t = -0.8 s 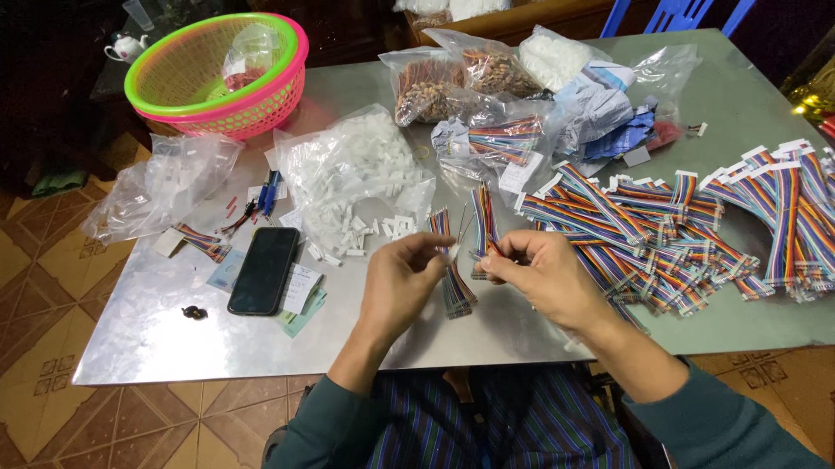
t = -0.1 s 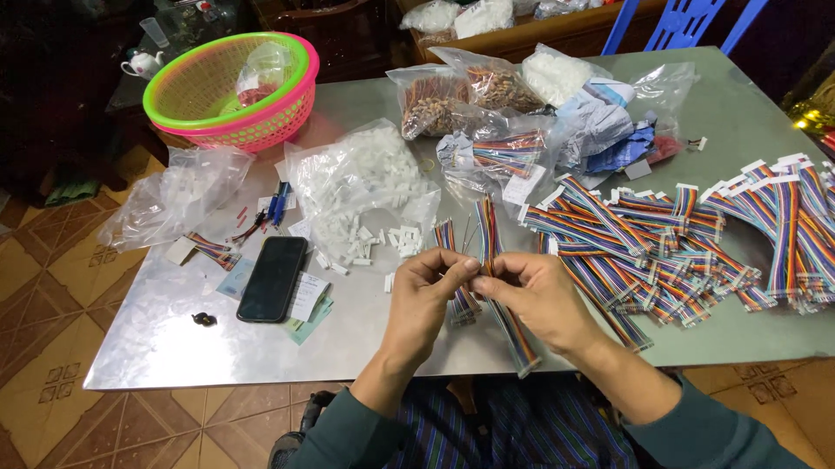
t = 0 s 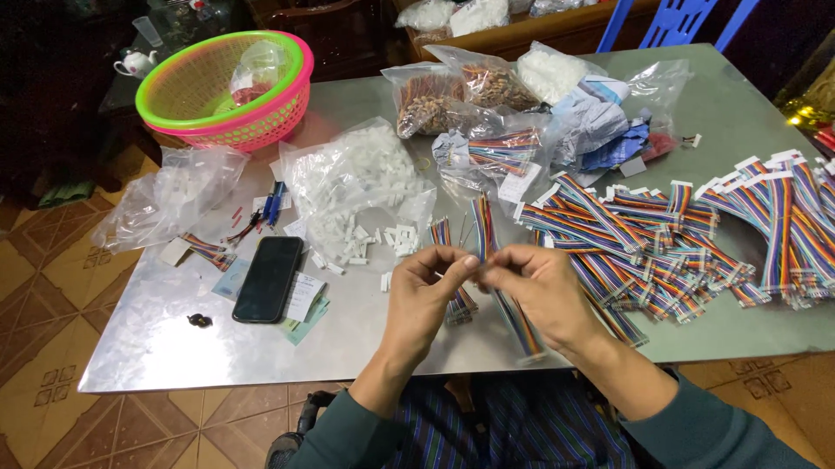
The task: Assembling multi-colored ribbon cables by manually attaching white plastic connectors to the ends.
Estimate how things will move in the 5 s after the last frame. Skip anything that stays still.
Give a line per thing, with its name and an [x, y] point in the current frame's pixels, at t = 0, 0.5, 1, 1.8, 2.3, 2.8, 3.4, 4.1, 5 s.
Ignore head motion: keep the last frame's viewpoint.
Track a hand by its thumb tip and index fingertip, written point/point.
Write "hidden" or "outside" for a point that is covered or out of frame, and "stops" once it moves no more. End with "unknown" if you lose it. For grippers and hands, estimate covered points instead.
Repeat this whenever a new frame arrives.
multi-colored ribbon cable: [515, 319] [512, 275] [492, 255] [513, 280] [508, 312] [507, 330] [511, 302] [533, 297] [489, 256]
left hand: [481, 257]/[478, 260] [515, 304]/[514, 308] [495, 290]/[488, 294] [506, 314]/[499, 320] [489, 266]/[477, 254] [482, 270]/[473, 269] [478, 261]/[471, 265] [451, 282]/[450, 269] [454, 251]/[460, 243]
right hand: [474, 272]/[478, 274] [502, 231]/[499, 237] [473, 272]/[478, 273] [505, 237]/[513, 240] [481, 262]/[490, 270] [466, 289]/[472, 288] [470, 277]/[473, 278] [488, 256]/[491, 261] [480, 263]/[480, 271]

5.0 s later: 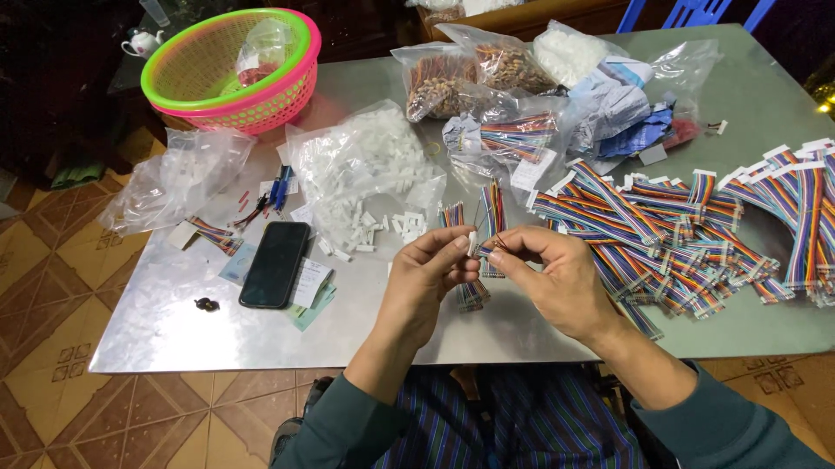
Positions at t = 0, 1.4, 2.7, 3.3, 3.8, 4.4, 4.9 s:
multi-colored ribbon cable: [501, 248] [519, 250] [501, 253] [501, 256] [495, 255] stops
left hand: [465, 241]/[470, 233] [475, 244]/[478, 228] [474, 254]/[479, 236] stops
right hand: [491, 254]/[491, 263] [505, 251]/[514, 267] [493, 253]/[494, 268] [488, 270]/[491, 273] [487, 263]/[486, 264] stops

